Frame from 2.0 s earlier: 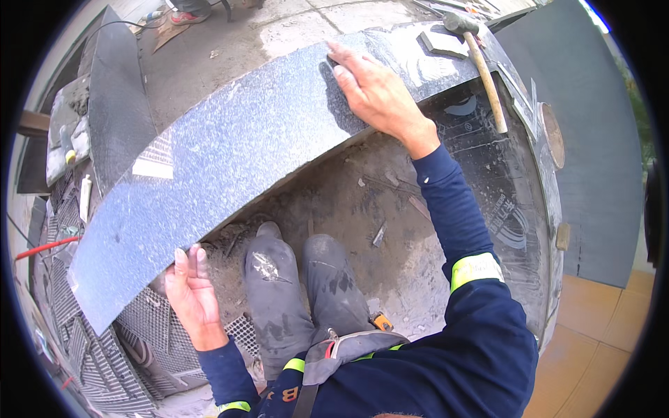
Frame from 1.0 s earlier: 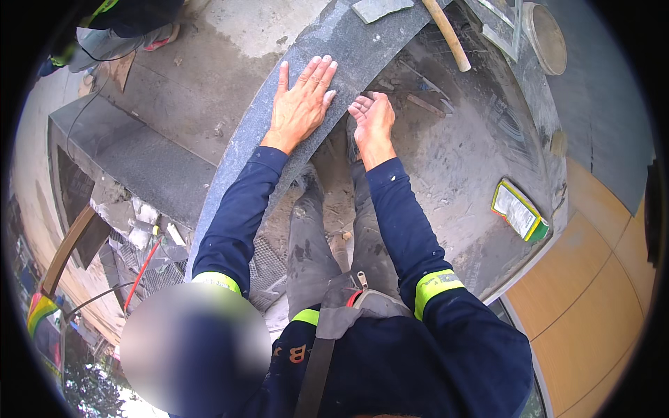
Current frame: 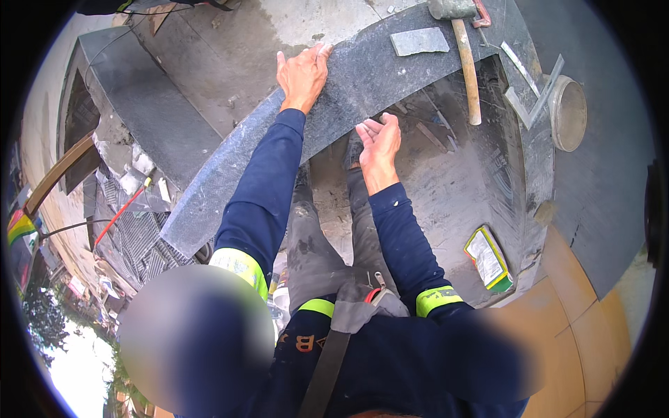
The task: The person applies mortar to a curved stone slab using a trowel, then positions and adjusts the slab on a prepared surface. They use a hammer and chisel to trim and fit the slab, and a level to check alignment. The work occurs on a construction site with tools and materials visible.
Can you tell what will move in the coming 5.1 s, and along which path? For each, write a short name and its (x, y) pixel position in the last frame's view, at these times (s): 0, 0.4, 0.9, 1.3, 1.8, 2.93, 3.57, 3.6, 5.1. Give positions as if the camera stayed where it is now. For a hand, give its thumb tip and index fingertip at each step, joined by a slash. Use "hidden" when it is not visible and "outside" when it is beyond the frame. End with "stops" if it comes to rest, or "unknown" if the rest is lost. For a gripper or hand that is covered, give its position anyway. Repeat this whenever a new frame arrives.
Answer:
wide scraper with round wooden handle: hidden hidden hidden hidden hidden (532, 300) (538, 292) (538, 290) (558, 298)
left hand: (327, 50)/(317, 42) (342, 99)/(339, 75) (341, 81)/(334, 54) (350, 118)/(327, 73) (323, 140)/(316, 81) (335, 132)/(337, 85) (513, 268)/(518, 262) (520, 270)/(526, 264) (521, 259)/(517, 256)
right hand: (387, 115)/(382, 116) (389, 116)/(383, 118) (388, 115)/(381, 118) (383, 116)/(375, 118) (457, 97)/(444, 97) (428, 280)/(426, 278) (518, 267)/(522, 271) (519, 268)/(524, 271) (528, 268)/(527, 266)

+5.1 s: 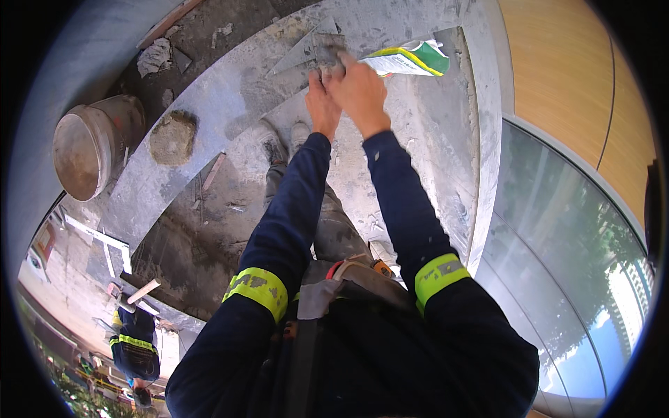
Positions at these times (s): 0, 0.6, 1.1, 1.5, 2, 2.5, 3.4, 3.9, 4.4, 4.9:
putty knife with pale flat handle: (323, 63) (322, 58) (322, 64) (318, 55) (304, 62) (304, 58) (313, 73) (312, 76) (299, 85) (303, 79)
wide scraper with round wooden handle: (334, 61) (318, 71) (306, 32) (298, 40) (315, 47) (313, 48) (360, 92) (366, 81) (332, 54) (343, 53)
left hand: (328, 71)/(324, 77) (322, 75)/(318, 83) (330, 74)/(326, 82) (321, 73)/(319, 77) (309, 77)/(304, 80) (308, 70)/(301, 71) (319, 90)/(317, 91) (312, 73)/(318, 80) (302, 79)/(309, 86) (309, 77)/(311, 74)
right hand: (335, 69)/(344, 56) (330, 84)/(332, 70) (329, 60)/(331, 47) (324, 63)/(324, 48) (320, 70)/(325, 55) (319, 62)/(321, 47) (331, 78)/(323, 75) (333, 74)/(323, 79) (312, 57)/(309, 65) (316, 55)/(312, 60)

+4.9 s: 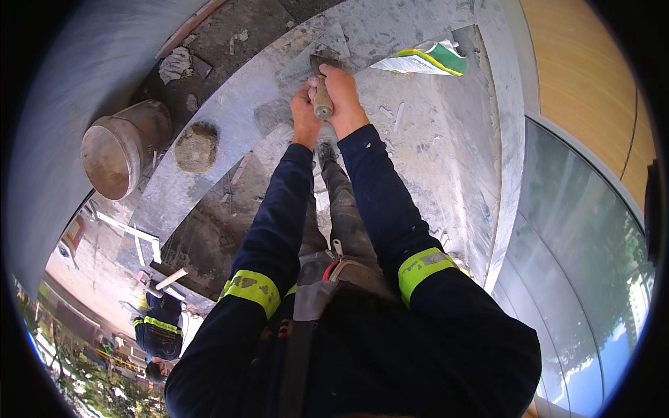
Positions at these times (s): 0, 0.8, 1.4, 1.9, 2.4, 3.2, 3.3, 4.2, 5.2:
putty knife with pale flat handle: (313, 86) (313, 88) (319, 83) (304, 65) outside (312, 111) (312, 110) (312, 106) (272, 168)
wide scraper with round wooden handle: (321, 86) (323, 86) (324, 47) (372, 81) (358, 3) (319, 103) (309, 83) (319, 106) (365, 62)
triangular grey tile offcut: (319, 48) (319, 48) (319, 48) (319, 48) outside hidden hidden hidden hidden
left hand: (319, 83)/(321, 80) (319, 79)/(322, 77) (323, 84)/(327, 85) (299, 77)/(306, 87) outside/(273, 5) (320, 105)/(323, 101) (327, 105)/(325, 102) (312, 103)/(322, 108) (270, 173)/(279, 182)
right hand: (321, 63)/(318, 68) (323, 65)/(321, 70) (331, 41)/(328, 43) (367, 61)/(368, 64) outside (314, 87)/(314, 96) (304, 67)/(302, 77) (312, 89)/(308, 100) (377, 66)/(379, 73)

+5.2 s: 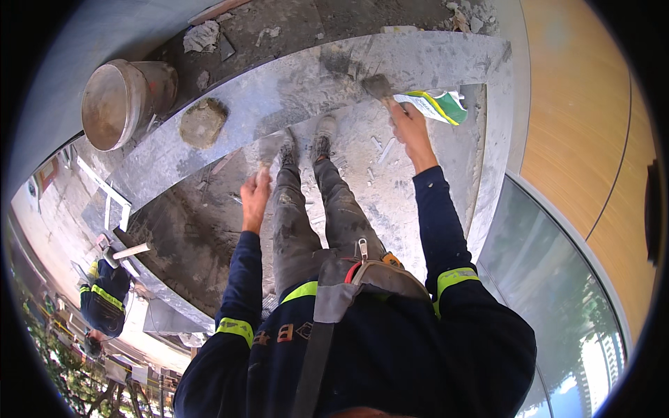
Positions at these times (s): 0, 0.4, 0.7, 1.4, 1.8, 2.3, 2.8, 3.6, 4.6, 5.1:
putty knife with pale flat handle: (267, 165) (194, 137) (209, 198) (236, 207) (238, 213) (223, 211) (239, 203) (199, 219) (260, 227) (264, 222)
wide scraper with round wooden handle: (383, 94) (253, 135) (394, 59) (408, 79) (370, 32) (390, 67) (327, 127) (204, 209) (274, 224) (278, 220)
dirty yellow-brown sponge: (203, 122) (203, 122) (203, 122) (203, 122) (203, 122) (203, 122) (203, 122) (203, 122) (476, 41) (271, 120)
left hand: (264, 170)/(269, 181) (196, 148)/(211, 150) (214, 202)/(225, 212) (239, 214)/(243, 214) (238, 223)/(242, 223) (226, 222)/(229, 220) (241, 215)/(244, 211) (219, 216)/(213, 209) (283, 231)/(279, 228) (285, 233)/(282, 230)
right hand: (392, 101)/(391, 107) (264, 140)/(275, 133) (406, 58)/(415, 59) (419, 87)/(423, 88) (361, 40)/(359, 35) (385, 73)/(389, 66) (327, 140)/(333, 126) (233, 229)/(216, 207) (476, 49)/(482, 35) (270, 140)/(258, 126)

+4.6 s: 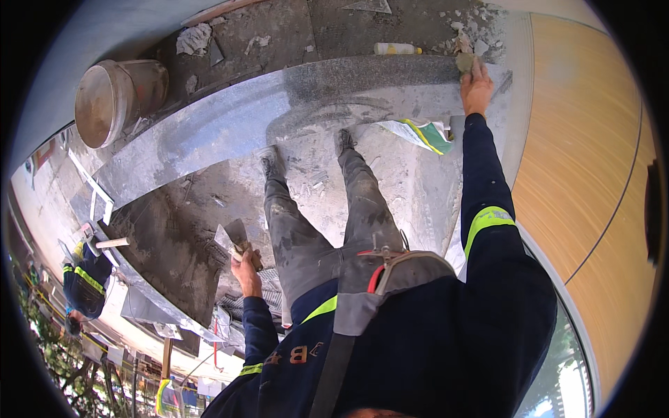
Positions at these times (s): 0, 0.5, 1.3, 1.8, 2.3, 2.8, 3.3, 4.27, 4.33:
putty knife with pale flat handle: (228, 243) (231, 239) (235, 271) (244, 273) (228, 260) (224, 235) (251, 215) (248, 221) (264, 212)
wide scraper with round wooden handle: (241, 241) (245, 239) (242, 266) (250, 266) (237, 256) (237, 238) (264, 218) (265, 219) (281, 209)
dirty yellow-brown sponge: (466, 64) (239, 141) (161, 129) (240, 132) (161, 176) (300, 95) (532, 91) (533, 93) (545, 97)
left hand: (249, 249)/(246, 245) (250, 251)/(248, 248) (251, 276)/(249, 274) (258, 274)/(256, 273) (244, 266)/(243, 264) (243, 248)/(240, 244) (270, 232)/(265, 227) (277, 233)/(271, 228) (278, 234)/(272, 230)
right hand: (464, 73)/(473, 57) (237, 163)/(225, 148) (163, 145)/(155, 122) (233, 151)/(228, 127) (169, 188)/(153, 171) (307, 114)/(305, 90) (513, 84)/(526, 80) (524, 95)/(538, 93) (525, 108)/(538, 108)

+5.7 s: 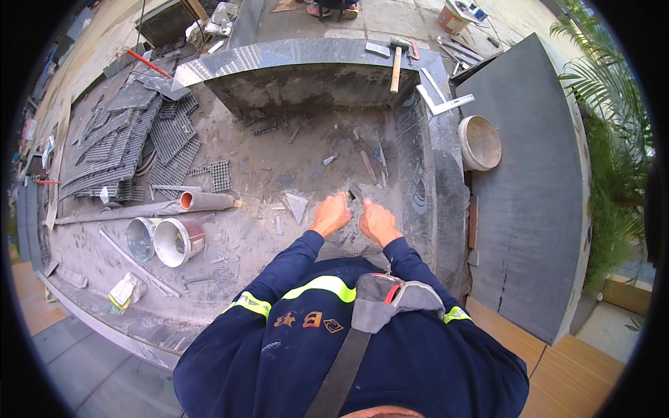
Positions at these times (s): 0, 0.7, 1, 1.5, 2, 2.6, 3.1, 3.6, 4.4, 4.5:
putty knife with pale flat handle: (341, 199) (341, 146) (320, 142) (294, 123) (294, 123) (325, 110) (353, 105) (347, 115) (302, 91) (294, 97)
wide scraper with round wooden handle: (355, 203) (326, 150) (325, 161) (305, 136) (304, 136) (324, 125) (341, 122) (376, 129) (354, 79) (325, 96)
left hand: (345, 210)/(339, 199) (331, 153)/(340, 162) (318, 152)/(326, 153) (299, 132)/(301, 129) (298, 133)/(300, 129) (319, 121)/(327, 119) (330, 116)/(337, 118) (351, 128)/(348, 125) (307, 101)/(307, 104) (304, 103)/(304, 108)
right hand: (366, 214)/(369, 206) (347, 163)/(348, 145) (354, 138)/(353, 138) (362, 70)/(366, 68) (345, 63)/(355, 54) (326, 116)/(321, 116) (353, 107)/(341, 107) (374, 120)/(370, 129) (357, 93)/(354, 81) (341, 112)/(341, 95)

